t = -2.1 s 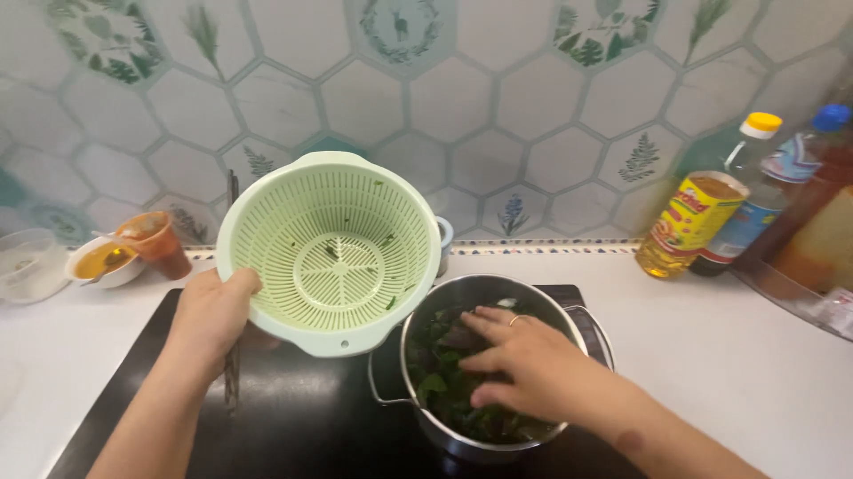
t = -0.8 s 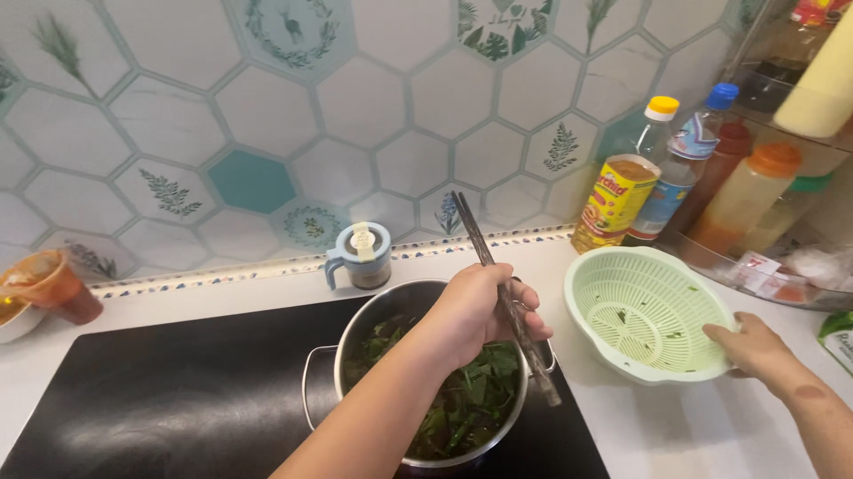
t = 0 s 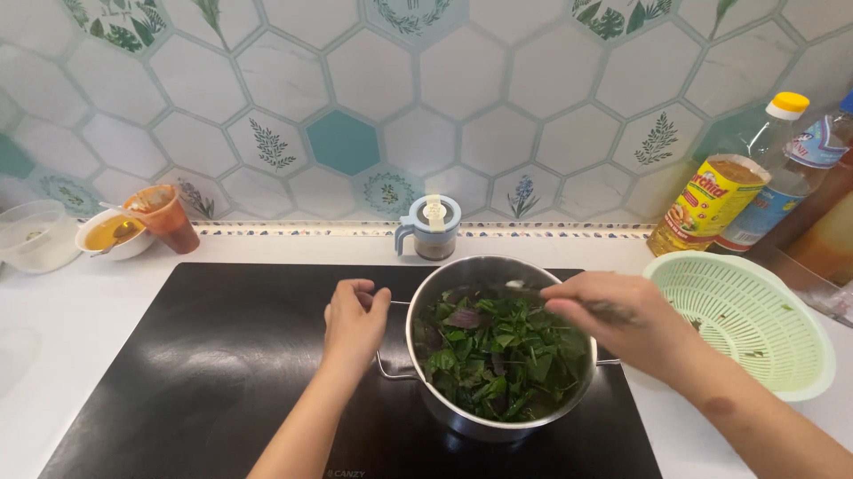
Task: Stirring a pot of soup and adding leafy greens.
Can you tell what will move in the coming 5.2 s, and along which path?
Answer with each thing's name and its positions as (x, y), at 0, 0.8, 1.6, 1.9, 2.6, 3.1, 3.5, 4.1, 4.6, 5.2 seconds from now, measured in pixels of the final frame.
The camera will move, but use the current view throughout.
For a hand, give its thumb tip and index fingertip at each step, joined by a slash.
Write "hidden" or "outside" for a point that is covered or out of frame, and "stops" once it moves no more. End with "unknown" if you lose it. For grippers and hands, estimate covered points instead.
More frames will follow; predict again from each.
pair of dark wooden chopsticks: (576, 303) (566, 312) (554, 314) (576, 295) (581, 340) (559, 366) (527, 385) (543, 386) (573, 333) (571, 332)
left hand: (385, 293)/(367, 288) (388, 307)/(388, 311) stops
right hand: (563, 305)/(554, 291) (572, 301)/(564, 303) (551, 314)/(541, 313) (570, 292)/(556, 292) (565, 352)/(560, 341) (547, 395)/(546, 374) (498, 388)/(516, 372) (509, 384)/(533, 377) (541, 323)/(572, 333) (535, 327)/(562, 327)

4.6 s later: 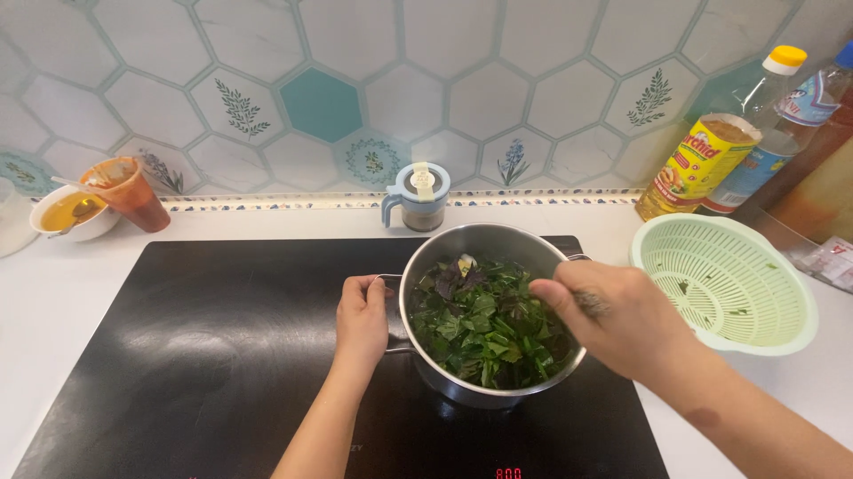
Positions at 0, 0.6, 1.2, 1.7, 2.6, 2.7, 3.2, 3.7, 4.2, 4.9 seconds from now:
pair of dark wooden chopsticks: (573, 298) (572, 297) (572, 284) (609, 255) (600, 249) (616, 240) (598, 311) (588, 268) (560, 349) (597, 321)
right hand: (540, 289)/(571, 298) (535, 293)/(562, 292) (533, 252)/(558, 282) (604, 236)/(604, 249) (602, 230)/(599, 237) (623, 215)/(619, 228) (581, 310)/(589, 306) (595, 255)/(592, 262) (536, 376)/(547, 355) (554, 328)/(566, 318)

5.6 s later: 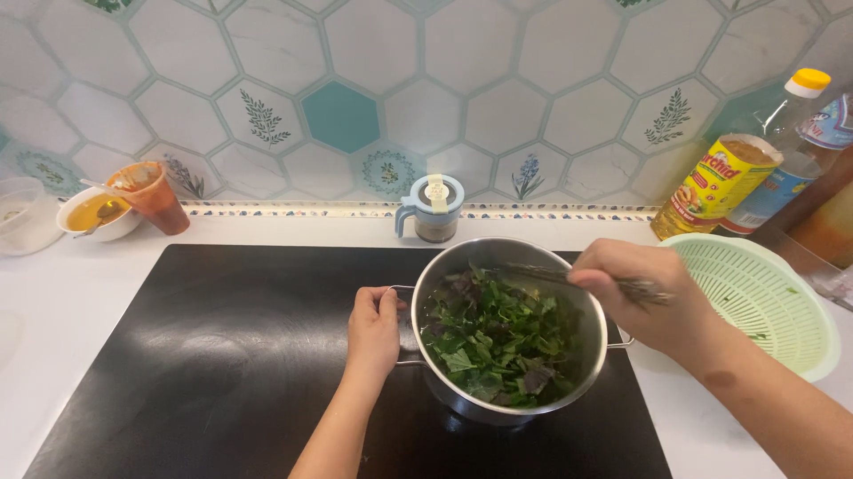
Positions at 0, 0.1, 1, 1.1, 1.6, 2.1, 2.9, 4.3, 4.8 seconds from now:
pair of dark wooden chopsticks: (589, 281) (571, 295) (555, 273) (581, 255) (644, 267) (631, 269) (662, 251) (608, 344) (601, 320)
right hand: (574, 279)/(581, 282) (541, 308)/(548, 299) (525, 242)/(534, 261) (562, 217)/(562, 238) (645, 235)/(635, 256) (639, 238)/(633, 255) (674, 215)/(660, 234) (568, 350)/(574, 342) (564, 319)/(576, 317)

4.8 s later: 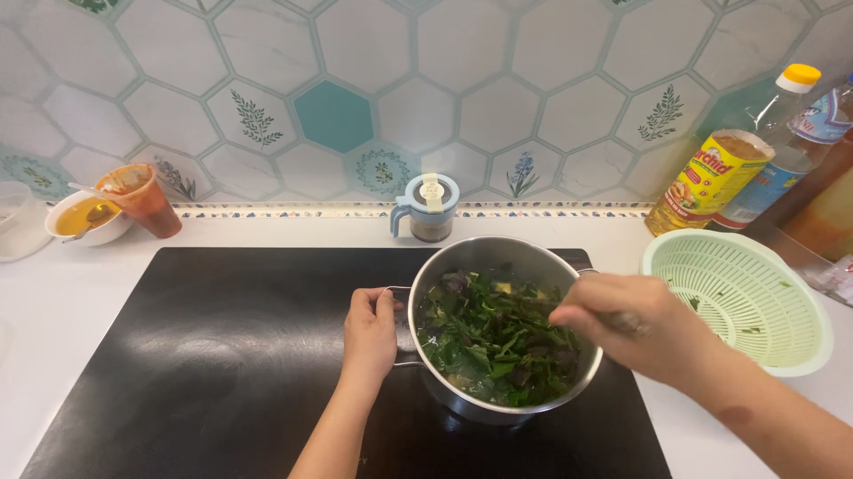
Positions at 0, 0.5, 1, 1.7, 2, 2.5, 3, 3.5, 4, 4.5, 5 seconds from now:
pair of dark wooden chopsticks: (596, 321) (551, 293) (571, 307) (559, 285) (625, 260) (653, 262) (619, 270) (600, 315) (591, 308) (581, 314) (577, 302)
right hand: (559, 321)/(570, 317) (512, 277)/(537, 290) (540, 289)/(565, 303) (524, 221)/(551, 274) (609, 212)/(617, 241) (665, 235)/(661, 244) (619, 256)/(619, 264) (600, 316)/(602, 314) (571, 322)/(573, 313) (585, 306)/(583, 310) (590, 303)/(585, 302)

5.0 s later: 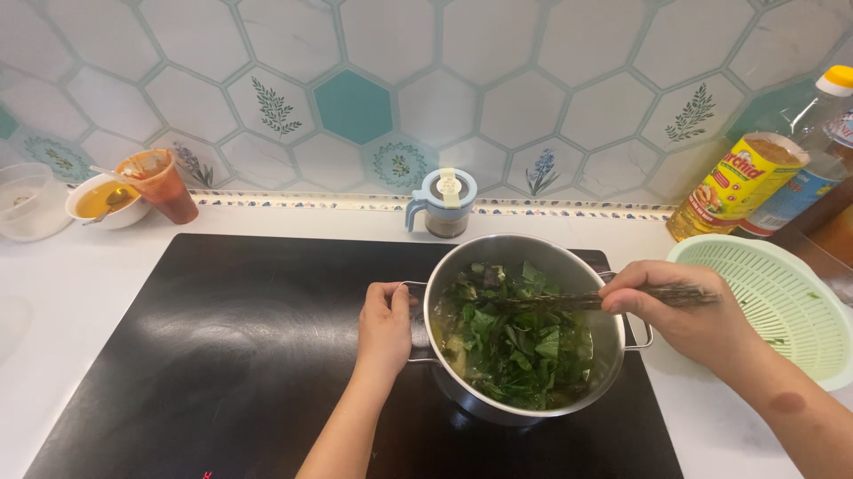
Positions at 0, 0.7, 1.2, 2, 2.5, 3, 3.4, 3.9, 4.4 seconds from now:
pair of dark wooden chopsticks: (597, 301) (586, 343) (601, 330) (631, 302) (633, 293) (624, 280) (620, 283) (627, 276) (644, 290)
right hand: (611, 303)/(606, 302) (568, 340)/(573, 338) (621, 320)/(618, 325) (631, 301)/(632, 306) (621, 297)/(626, 295) (606, 289)/(610, 285) (620, 277)/(624, 285) (625, 264)/(623, 272) (646, 281)/(641, 291)

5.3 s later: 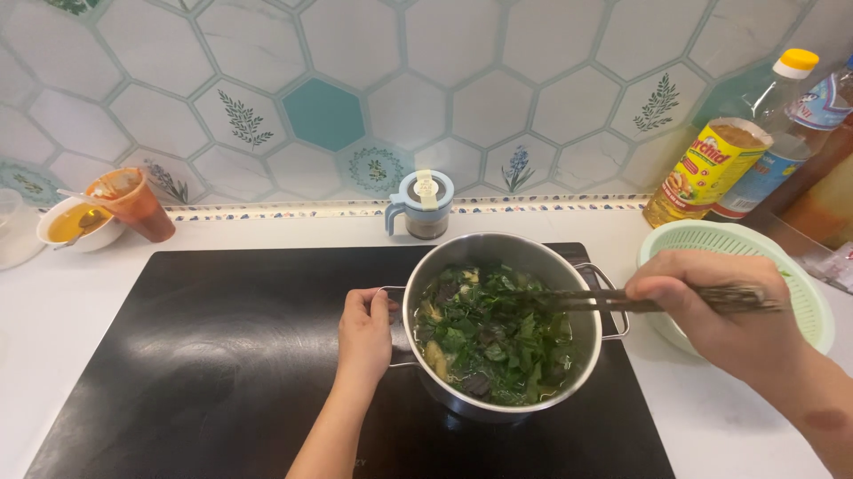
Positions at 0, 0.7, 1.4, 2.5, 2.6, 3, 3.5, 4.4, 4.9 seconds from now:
pair of dark wooden chopsticks: (642, 301) (608, 333) (628, 287) (625, 308) (616, 306) (647, 272) (679, 280) (609, 308) (603, 315)
right hand: (635, 289)/(633, 298) (580, 327)/(597, 330) (612, 272)/(618, 286) (631, 287)/(629, 290) (614, 291)/(613, 297) (658, 253)/(649, 259) (665, 279)/(670, 275) (593, 288)/(596, 300) (609, 292)/(606, 309)

